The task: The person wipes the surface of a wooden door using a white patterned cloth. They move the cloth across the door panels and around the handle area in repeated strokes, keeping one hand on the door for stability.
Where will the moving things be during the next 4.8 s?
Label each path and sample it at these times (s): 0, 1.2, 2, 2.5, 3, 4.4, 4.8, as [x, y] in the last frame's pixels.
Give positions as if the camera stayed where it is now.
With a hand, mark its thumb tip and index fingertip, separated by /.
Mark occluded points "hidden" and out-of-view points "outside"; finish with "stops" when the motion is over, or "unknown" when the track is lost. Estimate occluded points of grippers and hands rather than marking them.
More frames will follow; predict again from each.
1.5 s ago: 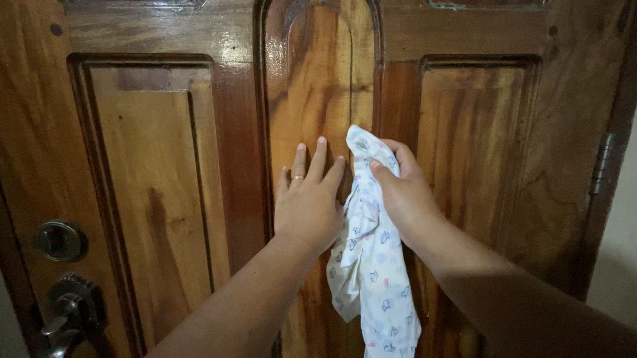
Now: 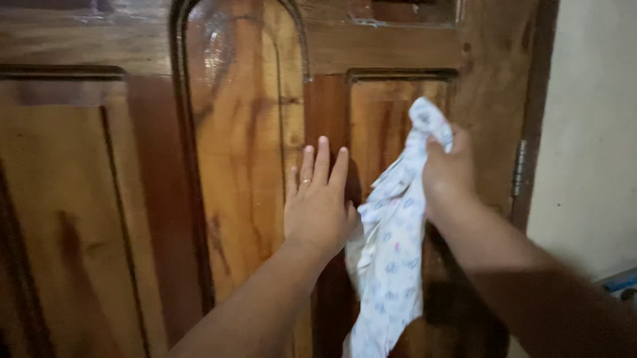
white patterned cloth: [394, 227] [424, 206] [399, 199] [390, 208] [397, 263] [427, 185] [443, 200]
left hand: [349, 206]/[341, 147] [341, 214]/[339, 153] [346, 217]/[350, 158] [336, 202]/[334, 144] [332, 202]/[330, 147] [342, 217]/[332, 156] [348, 215]/[333, 154]
right hand: [428, 134]/[436, 120] [411, 95]/[409, 79] [380, 90]/[367, 62] [365, 132]/[352, 105] [368, 192]/[376, 176] [440, 92]/[430, 68] [443, 90]/[438, 85]

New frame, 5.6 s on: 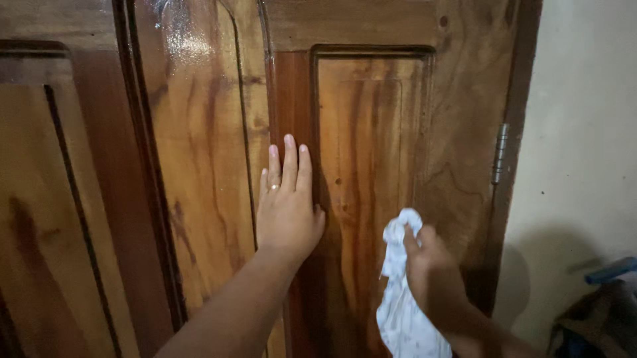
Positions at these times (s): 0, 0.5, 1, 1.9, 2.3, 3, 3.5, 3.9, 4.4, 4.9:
white patterned cloth: [402, 293] [413, 246] [397, 301] [339, 247] [338, 317] [351, 278] [345, 205] [367, 263] [385, 203] [401, 189]
left hand: [313, 211]/[300, 148] [310, 251]/[302, 188] [301, 267]/[302, 208] [294, 278]/[291, 222] [248, 281]/[246, 220] [293, 243]/[283, 178] [313, 183]/[299, 125] [320, 164]/[312, 115] [324, 169]/[306, 122] [323, 171]/[308, 123]
right hand: [404, 236]/[411, 243] [427, 146]/[428, 121] [406, 240]/[413, 219] [332, 170]/[325, 140] [331, 247]/[331, 226] [343, 200]/[340, 182] [328, 107]/[323, 81] [341, 208]/[334, 184] [339, 113]/[323, 96] [380, 91]/[356, 72]

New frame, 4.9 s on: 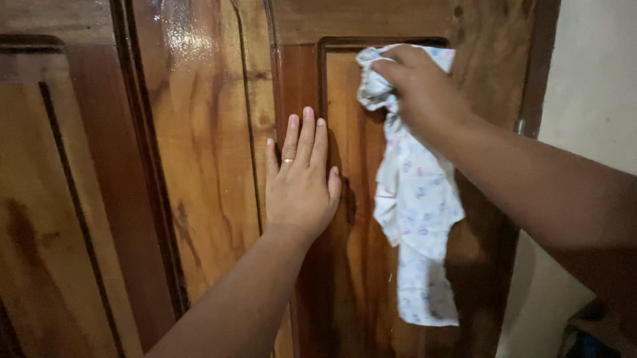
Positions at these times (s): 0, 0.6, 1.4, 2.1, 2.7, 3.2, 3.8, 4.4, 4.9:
white patterned cloth: [416, 189] [420, 211] [398, 311] [358, 254] [347, 332] [356, 232] [372, 290] [338, 227] [333, 203]
left hand: [334, 171]/[319, 121] [332, 175]/[319, 122] [327, 178]/[318, 120] [307, 236]/[311, 183] [307, 245]/[315, 201] [314, 238]/[316, 195] [304, 238]/[302, 184] [292, 231]/[295, 183] [292, 226]/[290, 179]
right hand: [395, 86]/[370, 67] [417, 90]/[415, 109] [417, 277]/[403, 275] [345, 172]/[329, 146] [343, 294]/[338, 277] [346, 140]/[338, 111] [354, 220]/[339, 201] [315, 128]/[288, 99] [340, 92]/[326, 54]

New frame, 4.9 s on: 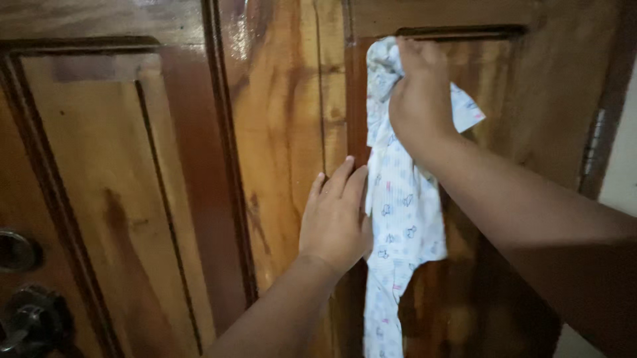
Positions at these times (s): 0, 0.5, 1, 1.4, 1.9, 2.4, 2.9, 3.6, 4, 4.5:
white patterned cloth: [400, 194] [406, 191] [415, 196] [392, 189] [421, 245] [489, 172] [482, 176] [499, 178] [475, 218] [492, 298]
left hand: [362, 216]/[362, 169] [359, 215]/[362, 172] [358, 219]/[361, 172] [354, 210]/[361, 181] [363, 188]/[367, 164] [391, 182]/[392, 142] stops
right hand: [412, 81]/[401, 43] [409, 59]/[412, 47] [419, 61]/[408, 49] [374, 85]/[377, 41] [419, 186]/[397, 162] [451, 86]/[432, 62] [467, 72]/[440, 52] [503, 68]/[482, 55] [493, 132]/[491, 104] [486, 231]/[471, 219]

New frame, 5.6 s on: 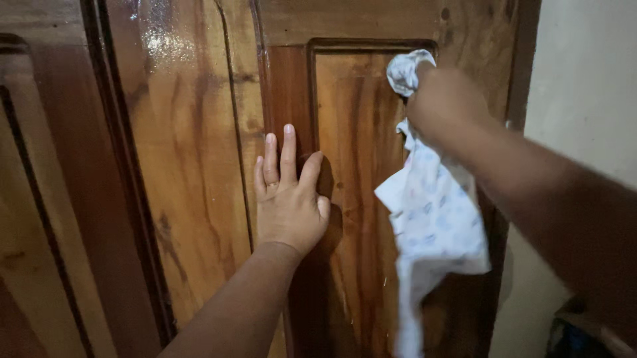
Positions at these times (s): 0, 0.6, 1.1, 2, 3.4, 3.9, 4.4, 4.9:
white patterned cloth: [432, 204] [404, 296] [402, 310] [393, 321] [334, 216] [303, 265] [264, 173] [273, 134]
left hand: [316, 197]/[317, 154] [313, 196]/[316, 154] [313, 197]/[315, 155] [313, 198]/[316, 155] [294, 218]/[293, 166] [245, 201]/[237, 150] [171, 163]/[149, 110] [145, 170]/[126, 112]
right hand: [426, 101]/[424, 76] [408, 254]/[416, 210] [416, 258]/[422, 231] [404, 290]/[400, 260] [331, 125]/[327, 90] [270, 173]/[260, 141] [247, 42]/[233, 4] outside

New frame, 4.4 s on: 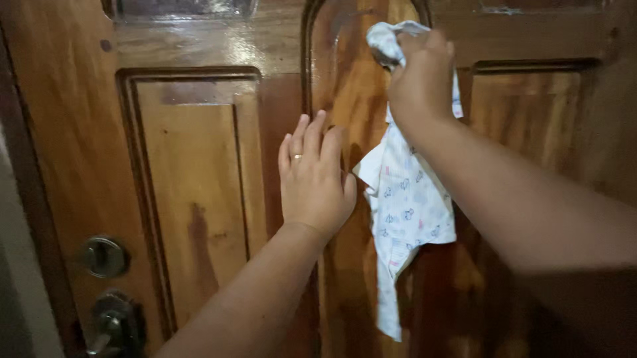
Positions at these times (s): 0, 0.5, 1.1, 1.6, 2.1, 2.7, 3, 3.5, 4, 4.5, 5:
white patterned cloth: [406, 184] [412, 149] [399, 178] [371, 148] [367, 199] [381, 164] [393, 139] [424, 141] [418, 177] [408, 218] [426, 187]
left hand: [346, 173]/[340, 129] [319, 178]/[317, 130] [318, 179]/[314, 132] [311, 169]/[313, 133] [300, 156]/[298, 121] [327, 149]/[316, 112] [324, 157]/[317, 117] [324, 159]/[320, 120] [328, 162]/[323, 122] [328, 165]/[322, 126] [333, 173]/[325, 129]
right hand: [406, 69]/[401, 38] [394, 12]/[393, 2] [333, 68]/[321, 55] [355, 1]/[356, 12] [330, 105]/[311, 82] [339, 67]/[319, 49] [328, 15]/[329, 0] [399, 13]/outside [416, 54]/[419, 30] [417, 117]/[420, 87] [410, 50]/[411, 21]

